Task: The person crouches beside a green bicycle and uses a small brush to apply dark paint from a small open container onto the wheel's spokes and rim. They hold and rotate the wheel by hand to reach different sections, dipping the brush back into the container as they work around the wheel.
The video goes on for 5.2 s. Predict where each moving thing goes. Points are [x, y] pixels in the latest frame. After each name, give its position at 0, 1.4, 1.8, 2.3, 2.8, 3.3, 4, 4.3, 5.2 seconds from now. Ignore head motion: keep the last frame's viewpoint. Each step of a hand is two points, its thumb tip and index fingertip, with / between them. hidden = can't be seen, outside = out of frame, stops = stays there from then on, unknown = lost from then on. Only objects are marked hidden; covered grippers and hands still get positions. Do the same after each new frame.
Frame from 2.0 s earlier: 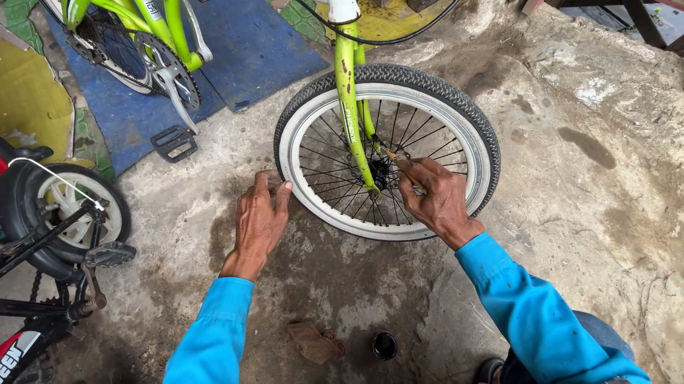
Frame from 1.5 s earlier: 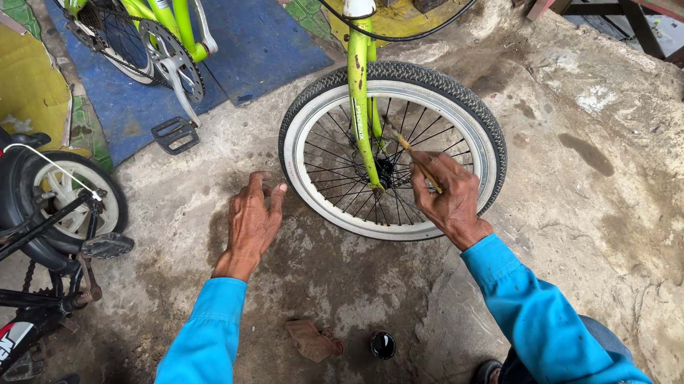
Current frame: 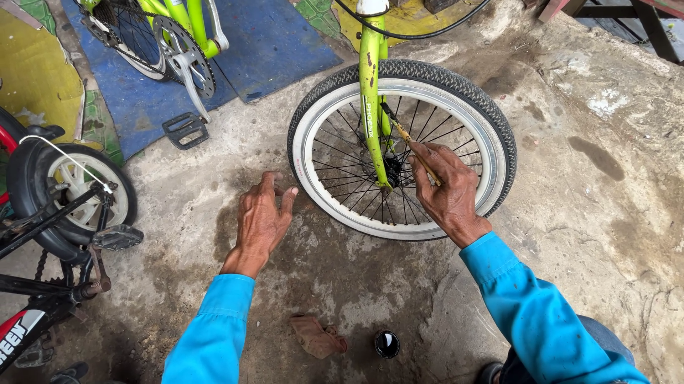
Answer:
small wooden-handled paintbrush: [411, 144] [344, 152] [353, 154] [351, 157] [355, 161] [356, 167] [352, 163] [351, 177] [328, 171]
left hand: [293, 191]/[279, 177] [299, 192]/[282, 172] [287, 196]/[270, 175] [287, 195]/[270, 172] [285, 193]/[269, 172] [289, 192]/[278, 195] [283, 206]/[270, 180] [280, 208]/[268, 182] [279, 210]/[268, 185]
right hand: [413, 161]/[412, 144] [354, 172]/[343, 156] [363, 172]/[354, 157] [356, 177]/[352, 163] [356, 179]/[355, 168] [357, 181]/[353, 168] [354, 179]/[351, 169] [357, 189]/[349, 180] [331, 185]/[320, 169]

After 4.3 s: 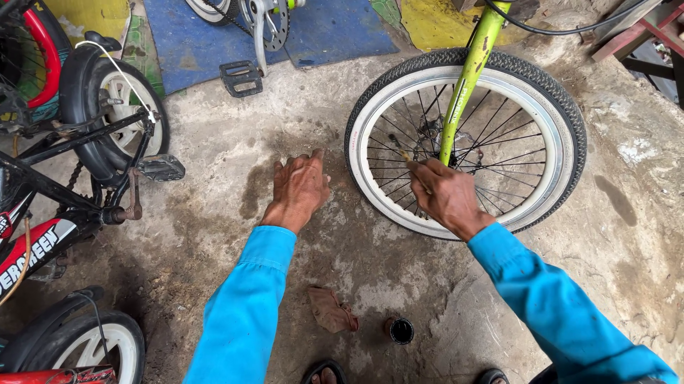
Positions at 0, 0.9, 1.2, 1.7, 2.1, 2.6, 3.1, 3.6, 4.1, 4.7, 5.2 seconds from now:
small wooden-handled paintbrush: [409, 160] [388, 149] [389, 151] [399, 143] [423, 173] [455, 230] [442, 296] [438, 306] [438, 317] [424, 341] [420, 345]
left hand: [327, 176]/[319, 148] [325, 178]/[317, 151] [325, 177]/[318, 150] [326, 177]/[318, 149] [324, 180]/[319, 154] [323, 195]/[319, 173] [323, 202]/[320, 199] [325, 201]/[326, 194] [324, 202]/[323, 200] stops
right hand: [413, 173]/[406, 163] [388, 164]/[381, 146] [392, 164]/[382, 151] [399, 154]/[391, 141] [420, 176]/[414, 163] [450, 223]/[440, 224] [446, 303]/[441, 293] [443, 314]/[437, 305] [445, 323]/[437, 318] [428, 347]/[418, 340] [426, 349]/[415, 340]

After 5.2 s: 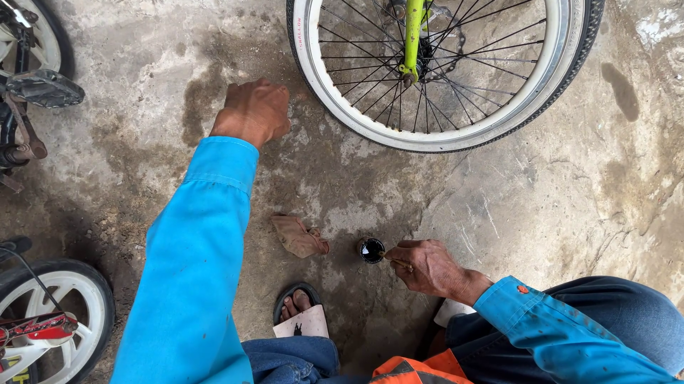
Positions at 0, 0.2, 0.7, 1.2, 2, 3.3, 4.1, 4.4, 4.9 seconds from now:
small wooden-handled paintbrush: [392, 260] [393, 260] [392, 261] [392, 259] [392, 262] [419, 209] [512, 117] [497, 108] [531, 119]
crumpled brown rag: [299, 237] [299, 237] [299, 237] [299, 237] [299, 237] [321, 294] [326, 291] stops
left hand: [277, 119]/[274, 111] [272, 119]/[272, 116] [271, 120]/[270, 116] [274, 119]/[271, 112] [270, 125]/[269, 119] [299, 312]/[321, 302] [259, 78]/[249, 69] [224, 106]/[213, 99] [255, 89]/[247, 79]
right hand: [398, 264]/[387, 256] [397, 264]/[385, 256] [395, 265]/[383, 254] [396, 265]/[384, 254] [396, 270]/[386, 259] [424, 215]/[418, 207] [509, 125]/[513, 113] [492, 118]/[498, 101] [527, 124]/[532, 112]

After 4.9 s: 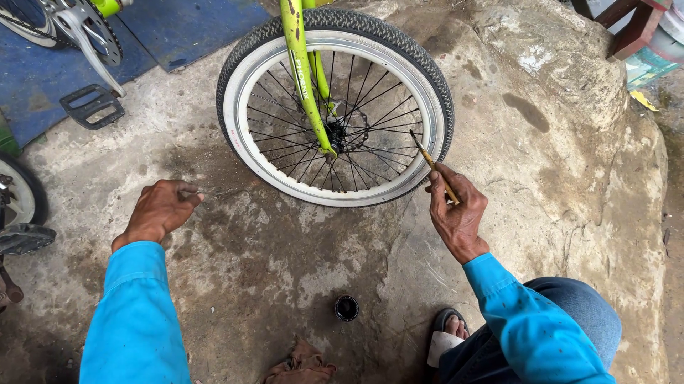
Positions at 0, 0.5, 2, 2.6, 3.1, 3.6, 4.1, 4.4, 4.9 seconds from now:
small wooden-handled paintbrush: [434, 166] [433, 165] [391, 208] [379, 218] [377, 213] [385, 203] [380, 208] [394, 205] [390, 210]
left hand: [208, 193]/[201, 186] [266, 176]/[264, 164] [310, 218]/[300, 196] [445, 331]/[440, 294] [460, 299]/[455, 263] [276, 185]/[269, 170] [460, 283]/[468, 256] [435, 305]/[443, 281] [469, 288]/[476, 258]
right hand: [431, 171]/[433, 161] [430, 170]/[432, 160] [385, 206]/[380, 197] [381, 225]/[379, 215] [379, 220]/[378, 211] [385, 209]/[384, 200] [382, 214]/[381, 205] [394, 207]/[394, 201] [393, 214]/[392, 205]

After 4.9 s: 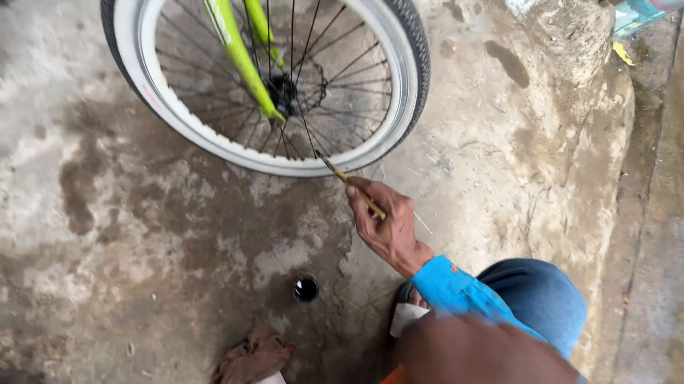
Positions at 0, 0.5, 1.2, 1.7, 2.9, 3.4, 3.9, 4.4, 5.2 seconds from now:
small wooden-handled paintbrush: [351, 186] [389, 169] [388, 160] [386, 158] [379, 157] [368, 154] [370, 154] [337, 153] [328, 152]
left hand: [434, 297]/[445, 260] [251, 83]/[216, 29] [259, 93]/[221, 36] [263, 97]/[226, 40] [263, 98]/[227, 38] [255, 100]/[232, 46] [252, 100]/[234, 44] stops
right hand: [353, 190]/[353, 179] [384, 176]/[385, 164] [382, 168]/[383, 157] [380, 165]/[382, 154] [375, 165]/[376, 154] [364, 165]/[363, 152] [370, 162]/[369, 152] [332, 162]/[331, 141] [323, 161]/[323, 140]

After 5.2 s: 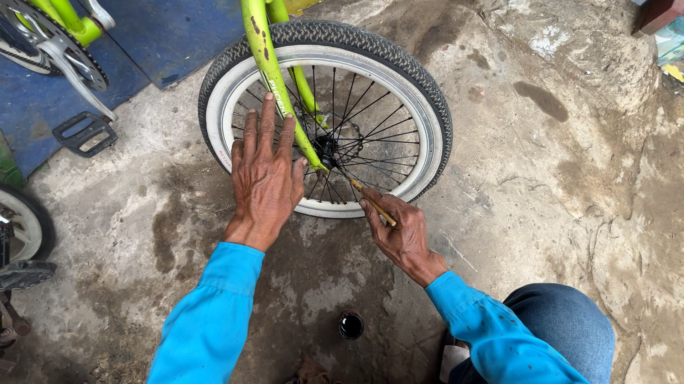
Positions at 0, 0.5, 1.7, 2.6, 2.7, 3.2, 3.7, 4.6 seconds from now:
small wooden-handled paintbrush: [368, 197] [385, 213] [380, 210] [384, 219] [391, 219] [387, 210] [361, 215] [311, 184]
left hand: [302, 161]/[291, 119] [284, 163]/[271, 131] [256, 173]/[238, 143] [257, 176]/[241, 144] [259, 176]/[242, 145] [262, 179]/[247, 149] [252, 179]/[238, 151] [256, 197]/[248, 169]
right hand: [363, 205]/[363, 187] [386, 218]/[381, 207] [382, 220]/[377, 205] [387, 225]/[383, 215] [392, 224]/[390, 214] [388, 216]/[388, 207] [361, 220]/[349, 209] [321, 196]/[309, 180]

